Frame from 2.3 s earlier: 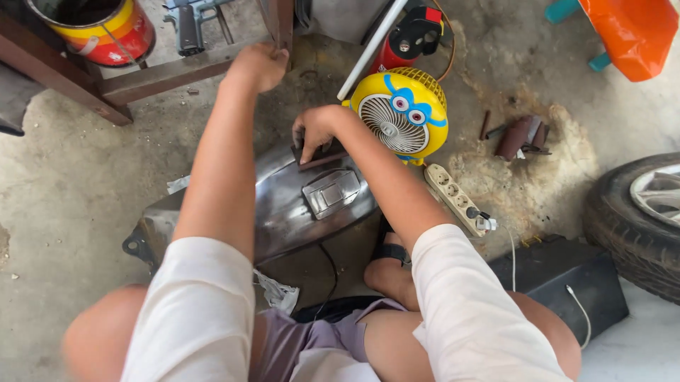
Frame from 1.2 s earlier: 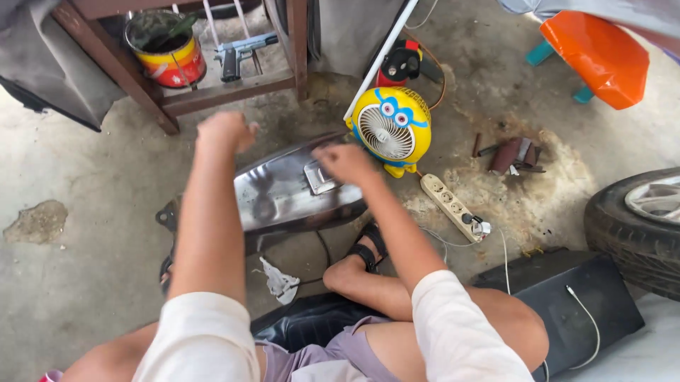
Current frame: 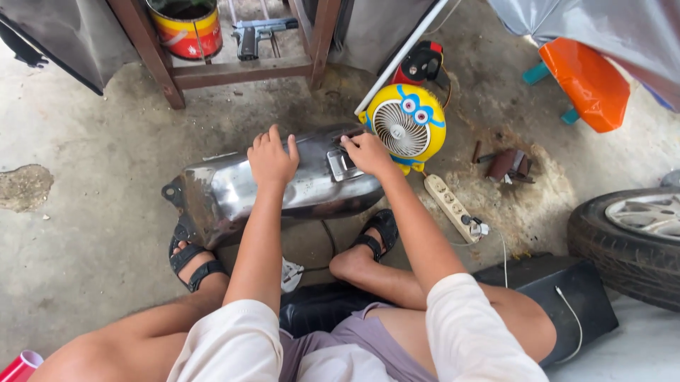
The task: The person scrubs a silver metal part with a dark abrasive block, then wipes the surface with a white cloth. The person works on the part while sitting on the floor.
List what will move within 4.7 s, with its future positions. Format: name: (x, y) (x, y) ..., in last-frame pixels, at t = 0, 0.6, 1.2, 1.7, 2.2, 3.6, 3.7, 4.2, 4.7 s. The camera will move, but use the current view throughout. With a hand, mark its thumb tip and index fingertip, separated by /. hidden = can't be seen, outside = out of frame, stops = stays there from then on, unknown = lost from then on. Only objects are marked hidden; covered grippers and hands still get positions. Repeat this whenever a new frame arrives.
dark brown abrasive block: (352, 136) (353, 132) (341, 133) (341, 139) (354, 130) (363, 123) (335, 127) (380, 134) (376, 186)
left hand: (291, 136)/(275, 130) (289, 137)/(272, 125) (291, 137)/(272, 126) (297, 143)/(281, 142) (282, 137)/(270, 130) (276, 137)/(263, 126) (281, 136)/(267, 124) stops
right hand: (345, 140)/(349, 158) (352, 128)/(359, 149) (338, 141)/(349, 160) (335, 146)/(338, 156) (342, 129)/(346, 144) (346, 119)/(345, 134) (325, 141)/(322, 143) (377, 143)/(367, 135) (359, 197)/(373, 176)

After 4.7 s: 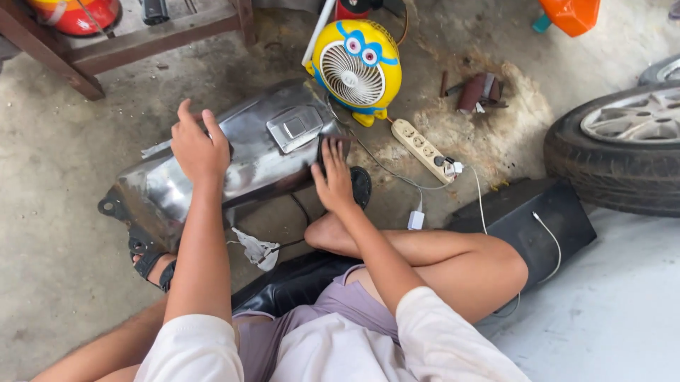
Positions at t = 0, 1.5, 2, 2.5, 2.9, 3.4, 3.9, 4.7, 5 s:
dark brown abrasive block: (334, 146) (340, 132) (369, 169) stops
white cloth: (258, 250) (253, 243) (282, 174) (281, 161) (249, 158) (227, 182) (245, 173) (243, 197) (240, 169)
silver metal fuel tank: (231, 157) (227, 164) (227, 164) (227, 164) (227, 164) (221, 173) stops
left hand: (206, 114)/(189, 102) (253, 259)/(243, 242) (278, 172)/(266, 174) (259, 174)/(258, 161) (62, 109)/(46, 98) (153, 165)/(145, 159) (93, 191)/(89, 187) (115, 205)/(103, 199) (114, 204)/(103, 198)
right hand: (314, 164)/(324, 138) (323, 162)/(332, 128) (315, 146)/(334, 127) (292, 151)/(288, 140) (231, 198)/(241, 158) (207, 233)/(216, 184) (227, 222)/(232, 176) (224, 240)/(226, 191) (210, 225)/(224, 172)

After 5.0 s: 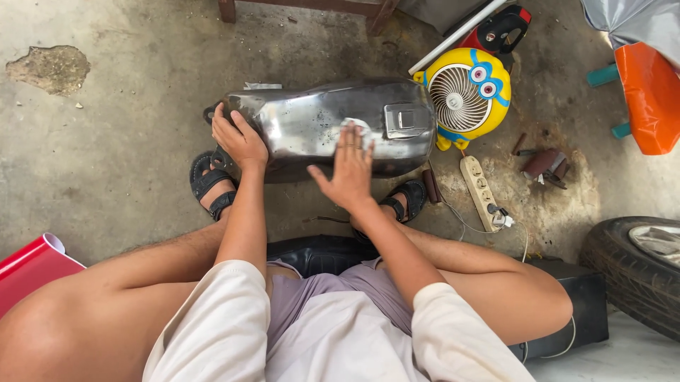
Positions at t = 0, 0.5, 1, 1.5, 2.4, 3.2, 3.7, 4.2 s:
white cloth: (356, 132) (374, 152) (315, 132) (268, 117) (306, 89) (324, 139) (347, 140) (343, 132)
right hand: (308, 168)/(339, 128) (354, 193)/(359, 152) (301, 182)/(299, 139) (246, 178)/(253, 122) (258, 132)/(286, 90) (290, 181)/(313, 137) (348, 144)/(354, 130) (339, 139)/(345, 126)

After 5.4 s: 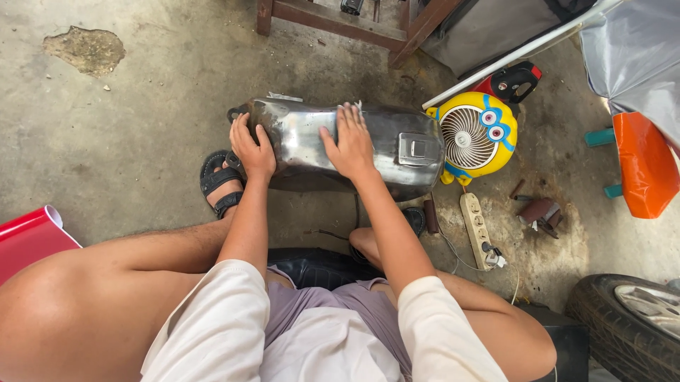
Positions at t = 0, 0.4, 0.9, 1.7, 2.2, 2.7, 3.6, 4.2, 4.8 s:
white cloth: (352, 109) (342, 118) (335, 114) (334, 128) (357, 115) (354, 115) (362, 125) (357, 130) (372, 117)
silver metal fuel tank: (340, 146) (341, 148) (339, 147) (341, 147) (345, 145) (346, 147) (357, 143) (387, 150) (374, 145)
left hand: (255, 126)/(247, 113) (255, 126)/(246, 113) (252, 127)/(243, 112) (255, 127)/(243, 112) (257, 127)/(246, 112) (259, 127)/(248, 113) (357, 126)/(363, 121) (360, 134)/(364, 125) (385, 135)/(387, 132)
right hand: (319, 130)/(339, 110) (314, 146)/(333, 119) (292, 142)/(317, 114) (297, 156)/(319, 126) (314, 128)/(344, 113) (305, 129)/(341, 113) (341, 159)/(349, 126) (447, 146)/(445, 136) (455, 146)/(452, 143)

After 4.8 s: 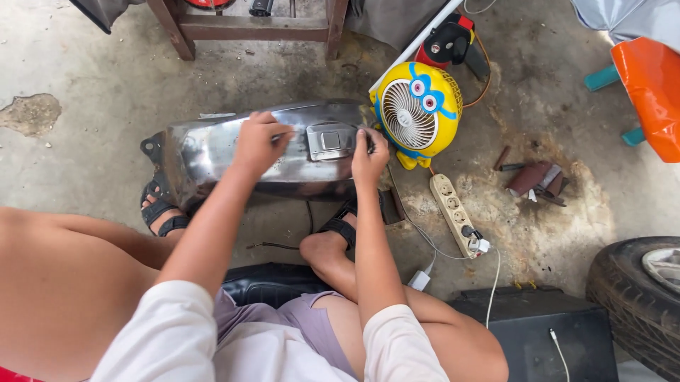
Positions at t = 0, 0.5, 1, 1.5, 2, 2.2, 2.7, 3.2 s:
white cloth: (268, 120) (258, 135) (275, 150) (271, 131) (281, 148) (291, 136) (298, 147) (283, 149)
left hand: (291, 135)/(291, 132) (287, 159)/(276, 137) (317, 192)/(293, 143) (296, 154)/(294, 126) (288, 158)/(291, 158) (298, 139)/(300, 141) (300, 157)/(301, 150) (286, 158)/(285, 159)
right hand: (363, 131)/(360, 128) (354, 134)/(354, 126) stops

